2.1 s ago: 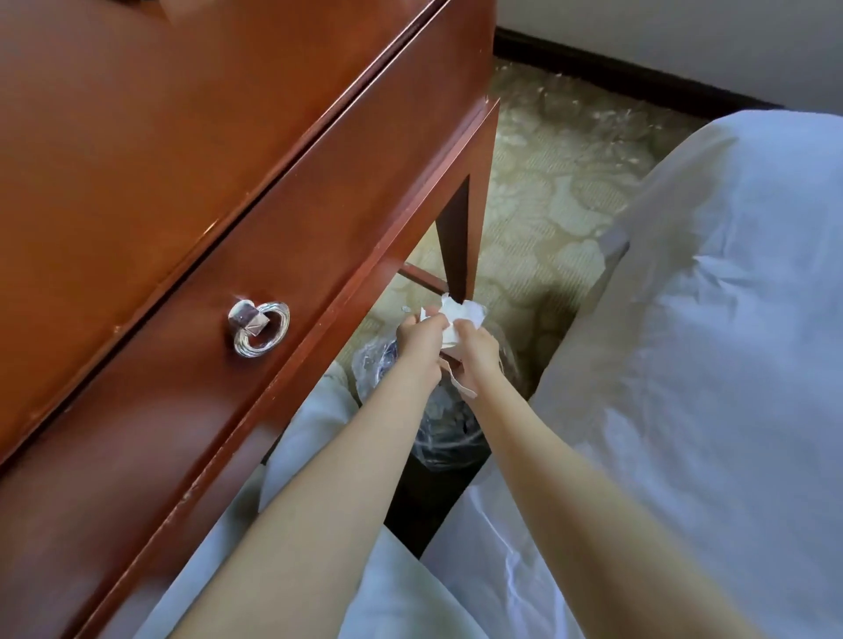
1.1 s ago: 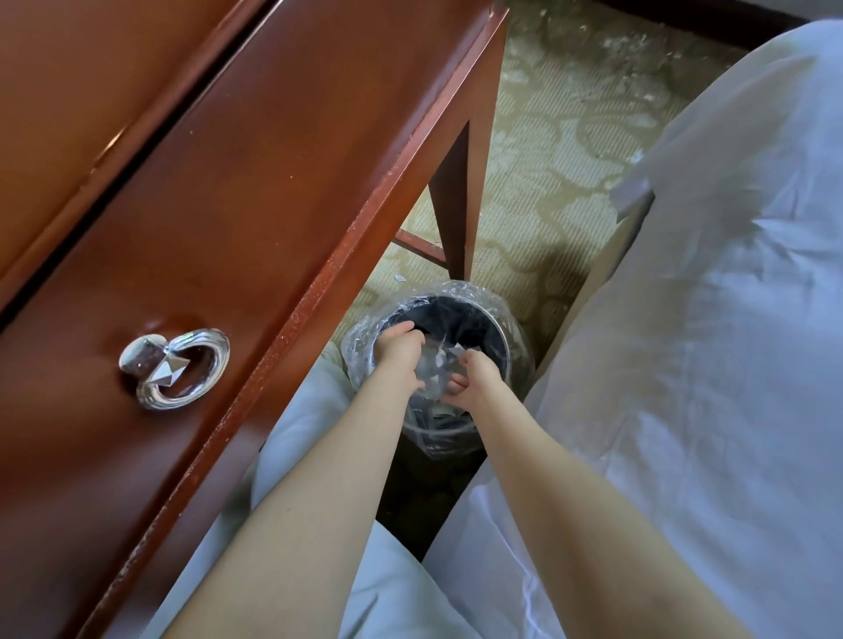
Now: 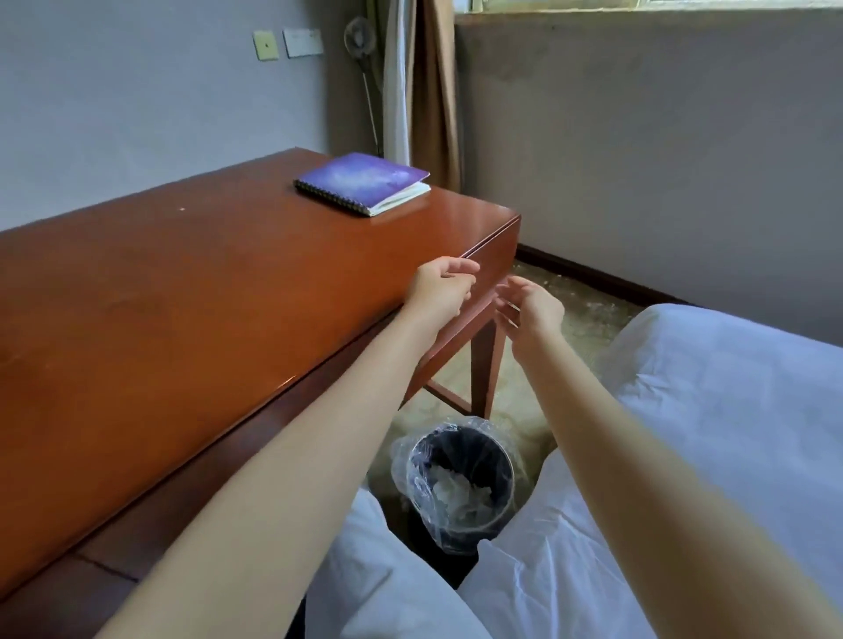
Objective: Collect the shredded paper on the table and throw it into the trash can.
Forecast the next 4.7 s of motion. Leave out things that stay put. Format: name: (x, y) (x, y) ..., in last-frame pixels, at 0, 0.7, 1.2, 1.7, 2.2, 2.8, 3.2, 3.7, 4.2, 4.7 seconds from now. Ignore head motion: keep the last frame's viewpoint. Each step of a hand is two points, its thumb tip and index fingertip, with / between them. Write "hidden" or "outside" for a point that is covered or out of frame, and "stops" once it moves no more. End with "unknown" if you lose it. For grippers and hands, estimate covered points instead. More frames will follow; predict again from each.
left hand: (468, 275)/(480, 266) outside/(10, 272) outside outside unknown
right hand: (516, 301)/(503, 279) (188, 267)/(145, 255) outside outside outside outside outside unknown

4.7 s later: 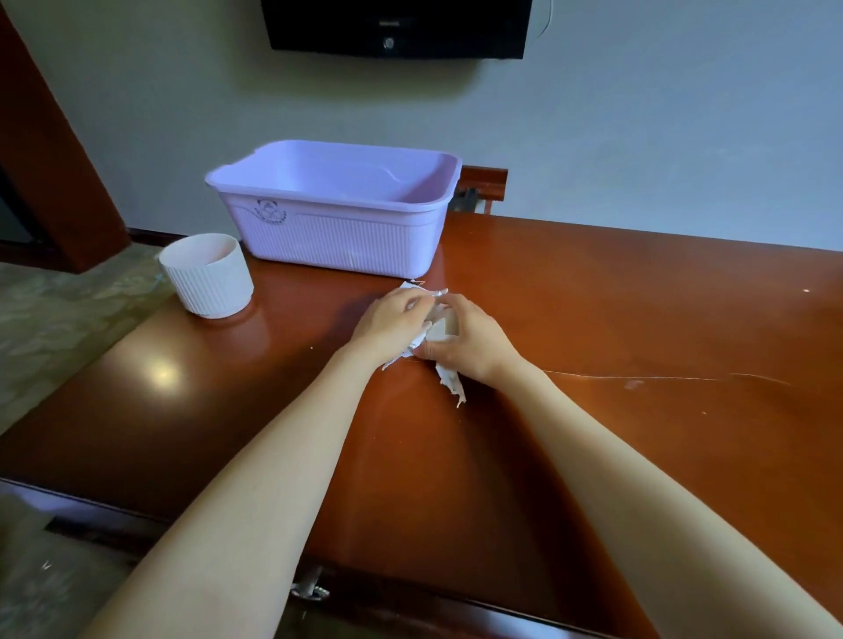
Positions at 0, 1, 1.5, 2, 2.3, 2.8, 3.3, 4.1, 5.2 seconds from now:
bunch of white paper scraps: (432, 323) (495, 316) (535, 304) (593, 274) (651, 295) (760, 330) outside outside outside
left hand: (429, 294)/(433, 292) (458, 288)/(473, 290) (516, 285)/(536, 285) (573, 264)/(593, 254) (626, 287)/(659, 284) (741, 311)/(751, 323) outside unknown
right hand: (412, 344)/(428, 299) (494, 315)/(502, 303) (519, 316)/(519, 294) (566, 287)/(566, 271) (625, 303)/(632, 285) (729, 329)/(741, 318) outside unknown

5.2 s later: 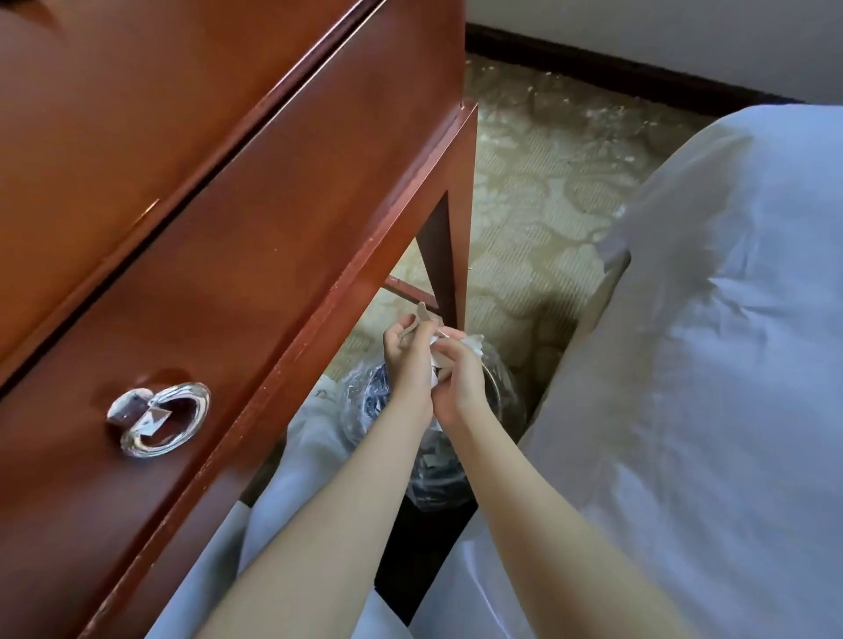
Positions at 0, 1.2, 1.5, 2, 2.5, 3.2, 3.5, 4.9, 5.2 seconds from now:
bunch of white paper scraps: (441, 348) (430, 428) (430, 428) (430, 428) (430, 428) hidden hidden hidden hidden
left hand: (438, 323)/(421, 313) (419, 371)/(423, 380) (418, 367)/(429, 374) (445, 296)/(464, 289) unknown
right hand: (423, 341)/(425, 330) (448, 411)/(452, 400) (460, 398)/(447, 379) (483, 308)/(468, 288) (188, 43)/outside unknown

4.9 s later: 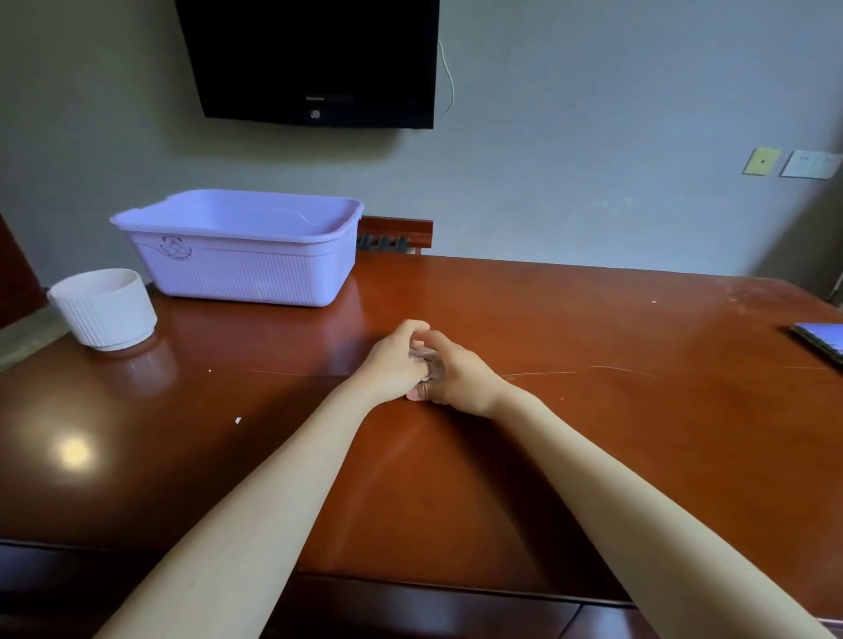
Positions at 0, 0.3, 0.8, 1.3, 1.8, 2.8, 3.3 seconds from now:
bunch of white paper scraps: (425, 365) (432, 367) (484, 334) (462, 375) (507, 341) (537, 348) (560, 347)
left hand: (420, 359)/(428, 322) (407, 345)/(421, 320) (443, 354)/(426, 315) (437, 343)/(435, 345) (470, 341)/(465, 350) (487, 358)/(474, 368) (484, 409)/(466, 398)
right hand: (408, 392)/(408, 341) (444, 362)/(424, 357) (479, 335)/(465, 342) (438, 389)/(457, 380) (492, 339)/(505, 359) (523, 346)/(523, 363) (517, 337)/(528, 352)

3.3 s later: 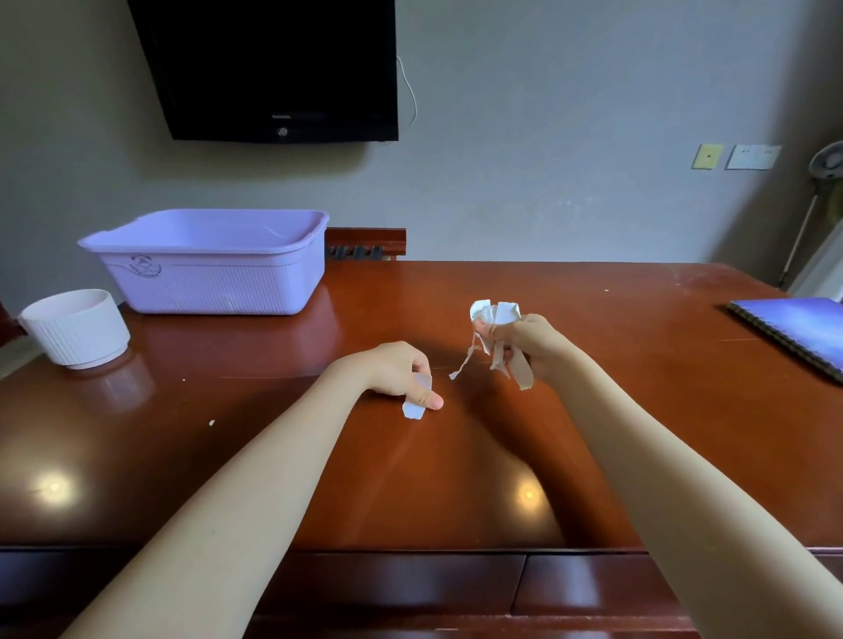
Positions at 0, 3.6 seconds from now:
bunch of white paper scraps: (498, 329) outside
left hand: (444, 396)/(428, 388) outside
right hand: (471, 327)/(482, 341) outside

